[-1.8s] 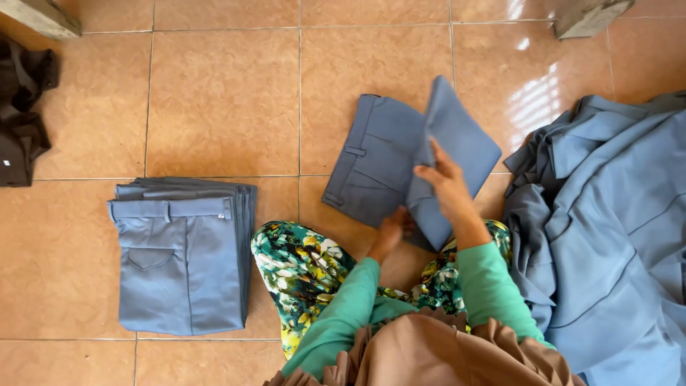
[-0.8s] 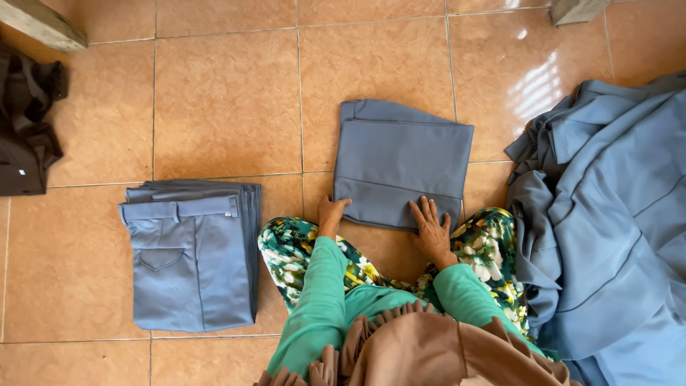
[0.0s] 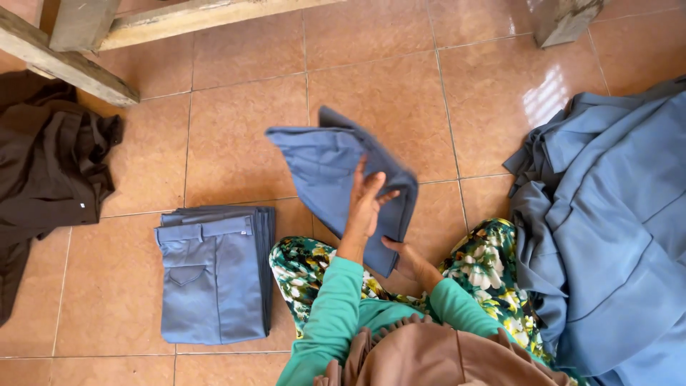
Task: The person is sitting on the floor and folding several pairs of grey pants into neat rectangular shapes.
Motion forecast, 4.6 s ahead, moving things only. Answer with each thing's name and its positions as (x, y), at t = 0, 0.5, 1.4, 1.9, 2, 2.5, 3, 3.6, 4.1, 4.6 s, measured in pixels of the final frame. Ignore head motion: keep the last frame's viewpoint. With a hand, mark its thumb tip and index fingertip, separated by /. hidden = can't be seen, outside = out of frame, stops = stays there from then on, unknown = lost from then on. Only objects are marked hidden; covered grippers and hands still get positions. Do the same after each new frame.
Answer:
grey-blue pants: (345, 184) (390, 183) (398, 203) (273, 185) (227, 205) (238, 264) (236, 271) stops
left hand: (382, 177)/(367, 162) (390, 225)/(375, 238) (380, 249)/(368, 241) (236, 271)/(228, 255) (216, 299)/(197, 286) (225, 333)/(216, 336) (194, 320)/(172, 325) (244, 251)/(226, 241) (284, 215)/(267, 202) (374, 193)/(364, 176)
right hand: (380, 238)/(389, 233) (401, 229)/(399, 233) (455, 187)/(468, 193) (305, 136)/(306, 128) (268, 153)/(275, 144) (253, 215)/(266, 207) (248, 224)/(245, 204) (253, 247)/(234, 231) (299, 216)/(290, 194) (387, 198)/(391, 174)

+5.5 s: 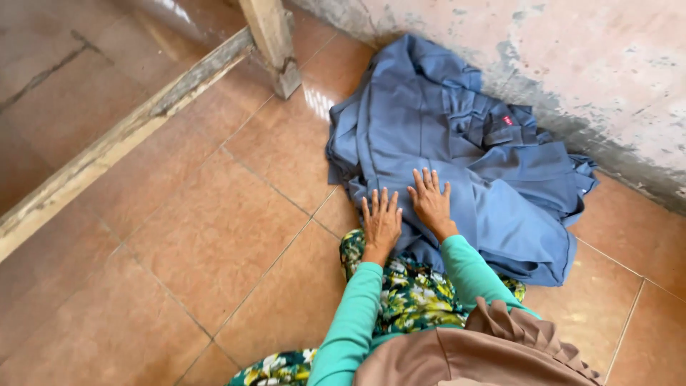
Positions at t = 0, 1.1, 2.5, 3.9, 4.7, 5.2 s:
grey-blue pants: hidden hidden (414, 168) (364, 200) (312, 264) (299, 276)
left hand: (400, 210)/(395, 192) (423, 156)/(405, 139) (394, 174)/(378, 155) (273, 239)/(273, 245) (210, 364)/(215, 380) (239, 318)/(250, 333)
right hand: (407, 189)/(414, 170) (427, 174)/(419, 169) (447, 173)/(430, 159) (352, 241)/(340, 224) (296, 312)/(275, 302) (304, 315)/(282, 305)

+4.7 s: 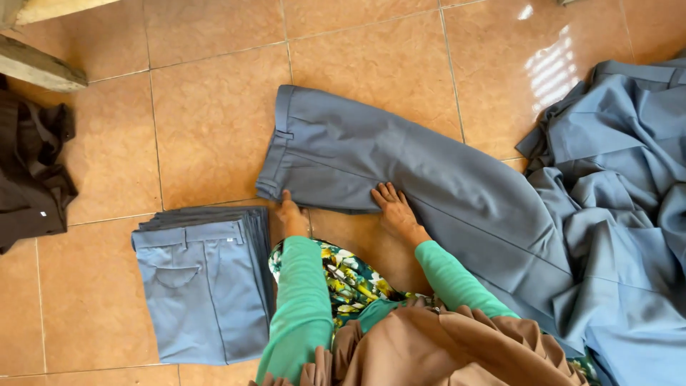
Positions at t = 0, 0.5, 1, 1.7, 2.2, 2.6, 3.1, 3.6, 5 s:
grey-blue pants: (429, 182) (414, 186) (382, 185) (359, 169) (315, 166) (315, 174) (315, 177) (314, 169) (340, 178)
left hand: (286, 187)/(280, 199) (334, 174)/(330, 190) (257, 163)/(257, 173) (362, 175)/(365, 187) (303, 208)/(289, 208) (335, 220)/(309, 227) (372, 212)/(391, 224) (281, 187)/(290, 180) (383, 218)/(378, 225)
right hand: (386, 213)/(374, 189) (398, 226)/(385, 201) (398, 227)/(382, 205) (423, 237)/(414, 207) (447, 225)/(426, 206) (445, 205)/(467, 185) (444, 187)/(451, 173) (424, 198)/(429, 171) (519, 186)/(528, 162)

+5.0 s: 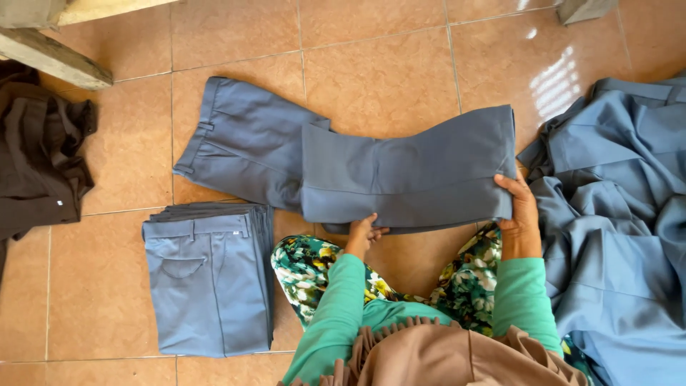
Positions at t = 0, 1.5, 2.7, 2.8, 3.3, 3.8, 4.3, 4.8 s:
grey-blue pants: (338, 172) (374, 161) (337, 157) (334, 158) (325, 161) (347, 168) (394, 165) (394, 167)
left hand: (376, 213)/(371, 221) (418, 236)/(430, 217) (372, 195)/(355, 192) (358, 193)/(347, 192) (322, 195)/(309, 183) (358, 208)/(349, 187) (460, 234)/(442, 207) (343, 175)/(354, 179)
right hand: (500, 181)/(509, 161) (526, 155)/(539, 133) (389, 180)/(392, 175) (406, 188)/(406, 179) (428, 200)/(450, 184) (471, 182)/(482, 174) (463, 162)/(472, 142) (370, 182)/(376, 164)

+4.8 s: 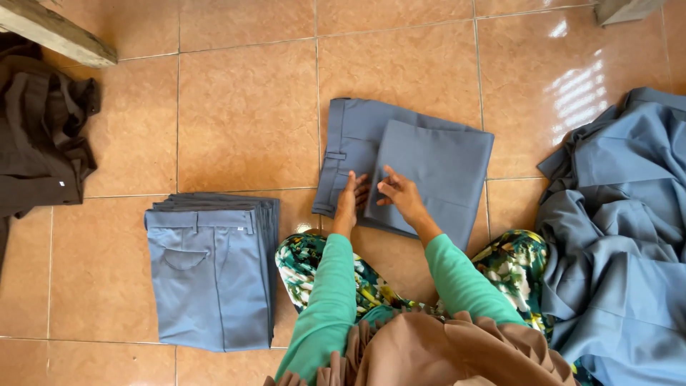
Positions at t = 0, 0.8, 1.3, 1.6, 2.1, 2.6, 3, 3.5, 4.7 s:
grey-blue pants: (407, 169) (384, 168) (387, 169) (394, 170) (394, 170) (394, 170) (399, 174) (382, 202) (394, 209)
left hand: (353, 174)/(365, 178) (328, 188)/(324, 173) (332, 200)/(318, 190) (396, 210)/(394, 188) (388, 182)/(382, 162) (350, 164)/(340, 147) (354, 201)/(325, 192) (355, 224)/(334, 221) (395, 255)/(380, 250)
right hand: (382, 185)/(389, 165) (412, 209)/(406, 194) (425, 214)/(418, 195) (414, 205)/(411, 188) (415, 181)/(421, 162) (433, 140)/(442, 123) (404, 228)/(414, 195) (424, 248)/(416, 215) (440, 213)/(440, 214)

